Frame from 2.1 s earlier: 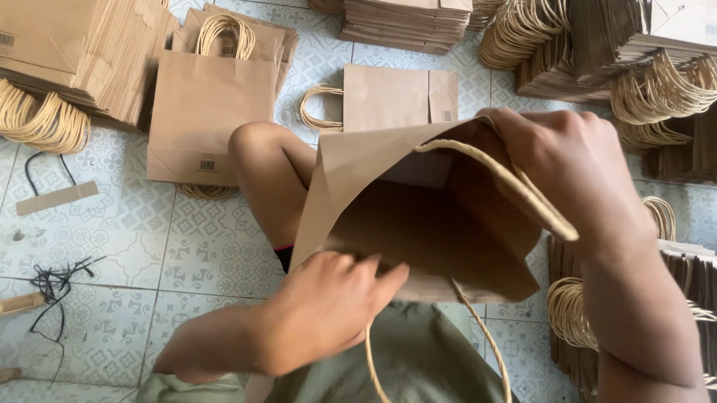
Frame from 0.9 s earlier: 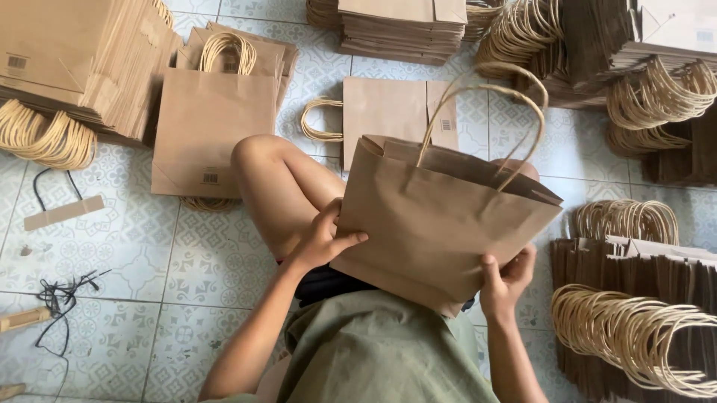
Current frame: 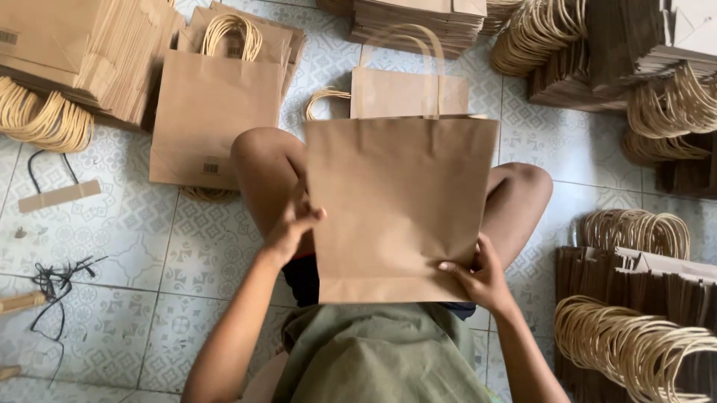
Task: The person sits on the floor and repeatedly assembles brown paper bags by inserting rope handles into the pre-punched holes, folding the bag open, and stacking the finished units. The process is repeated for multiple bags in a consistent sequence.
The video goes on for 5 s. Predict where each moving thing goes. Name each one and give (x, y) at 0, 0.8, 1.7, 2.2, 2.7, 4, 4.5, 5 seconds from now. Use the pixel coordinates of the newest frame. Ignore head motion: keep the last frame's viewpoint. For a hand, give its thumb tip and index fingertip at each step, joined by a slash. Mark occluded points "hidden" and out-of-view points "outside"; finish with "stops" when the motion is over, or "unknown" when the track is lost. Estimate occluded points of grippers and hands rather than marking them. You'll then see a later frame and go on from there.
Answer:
brown paper bag with rope handles: (398, 209) (406, 101) (400, 118) (400, 118) (403, 108) (397, 106) stops
left hand: (327, 210)/(307, 170) (309, 136)/(309, 104) (321, 146)/(334, 124) (334, 131)/(335, 126) (329, 130)/(334, 121) (421, 158)/(444, 158) (441, 140)/(451, 127) (443, 154)/(455, 136)
right hand: (444, 269)/(466, 225) (452, 146)/(484, 120) (433, 134)/(464, 119) (436, 125)/(458, 124) (436, 111)/(461, 108) (467, 126)/(464, 135) (459, 144)/(461, 134) (463, 123)/(459, 129)

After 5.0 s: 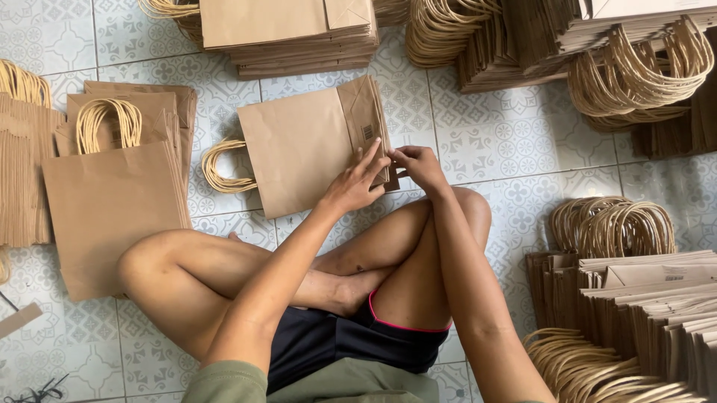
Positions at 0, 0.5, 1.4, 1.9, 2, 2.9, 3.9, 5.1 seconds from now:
brown paper bag with rope handles: (314, 146) (313, 146) (315, 146) (312, 145) (312, 145) (315, 145) (313, 140) (334, 156)
small stack of brown paper bags: (316, 148) (315, 148) (318, 147) (314, 147) (315, 147) (317, 147) (314, 141) (335, 152)
left hand: (379, 187)/(386, 166) (384, 191)/(390, 167) (381, 192)/(394, 170) (382, 191)/(389, 174) (382, 190)/(388, 174) (381, 186)/(389, 171) (377, 189)/(390, 170) (292, 160)/(262, 160)
right hand: (390, 151)/(392, 154) (388, 150)/(391, 152) (390, 152)/(398, 150) (388, 147)/(397, 146) (389, 149)/(398, 148) (385, 151)/(396, 153) (391, 136)/(392, 142) (376, 186)/(381, 161)

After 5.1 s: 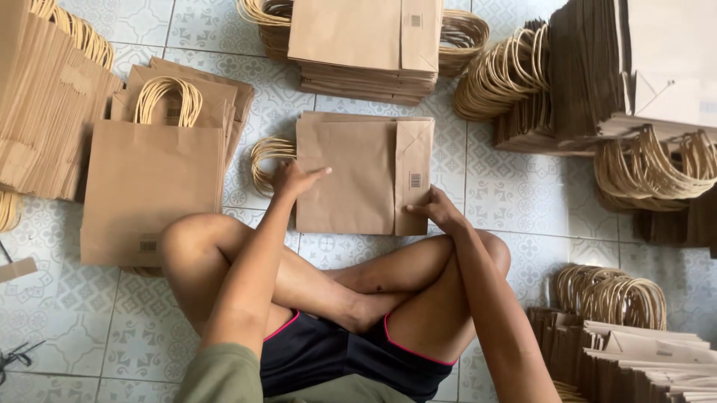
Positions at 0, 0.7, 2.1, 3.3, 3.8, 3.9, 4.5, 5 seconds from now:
brown paper bag with rope handles: (362, 177) (379, 179) (394, 167) stops
small stack of brown paper bags: (364, 174) (381, 159) (398, 168) stops
brown paper bag with rope handles: (11, 45) (11, 45) hidden outside (212, 178) (262, 186) (353, 280) (341, 302)
left hand: (330, 171)/(298, 166) (321, 179)/(299, 159) (172, 197)/(170, 184) (70, 271)/(38, 274) (209, 258)/(190, 232) (229, 266)/(205, 236) (161, 305)/(241, 283) (282, 216)/(274, 192)
right hand: (405, 211)/(411, 189) (417, 191)/(437, 162) (293, 134)/(291, 121) (177, 125)/(196, 100) (326, 211)/(331, 189) (355, 220)/(360, 203) (439, 285)/(448, 237) (436, 330)/(431, 290)

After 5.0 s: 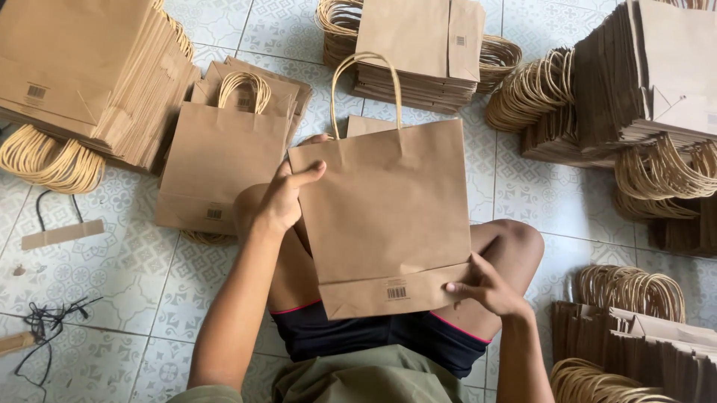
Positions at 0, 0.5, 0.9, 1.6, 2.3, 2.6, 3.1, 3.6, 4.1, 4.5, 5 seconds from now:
brown paper bag with rope handles: (387, 218) (405, 186) (444, 190) (380, 198) (399, 203) (408, 185) (411, 198) (417, 187) (365, 223) (400, 221) (417, 148)
left hand: (326, 164)/(320, 146) (347, 160)/(338, 135) (400, 222)/(397, 219) (411, 213)/(376, 157) (336, 202)/(345, 153) (386, 213)/(399, 168) (348, 195)/(359, 141) (392, 192)/(400, 155) (317, 194)/(327, 178) (272, 192)/(302, 186) (305, 124)/(308, 122)
right hand: (451, 288)/(448, 252) (457, 248)/(473, 241) (462, 207)/(480, 188) (400, 229)/(392, 217) (461, 214)/(459, 209) (409, 218)/(441, 180) (472, 214)/(465, 182) (425, 215)/(442, 177) (453, 191)/(458, 181) (466, 226)/(483, 206) (472, 153)/(499, 131)

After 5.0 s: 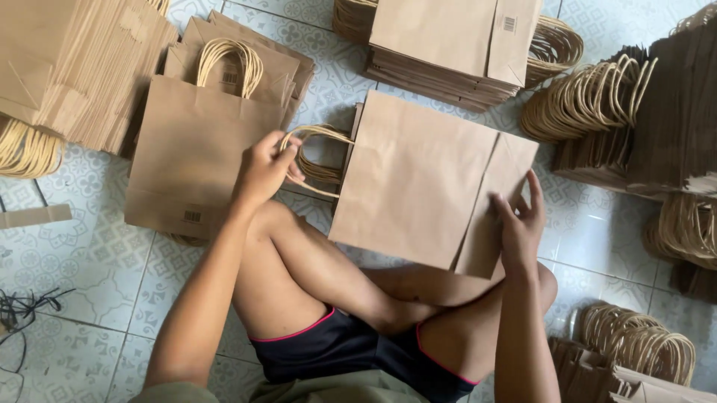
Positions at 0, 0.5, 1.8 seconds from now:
brown paper bag with rope handles: (431, 185) (406, 165) (374, 192)
left hand: (297, 150)/(301, 145) (310, 145)/(293, 118) (175, 277)/(168, 276)
right hand: (497, 197)/(534, 172) (454, 174)/(474, 172) (242, 154)/(244, 115)

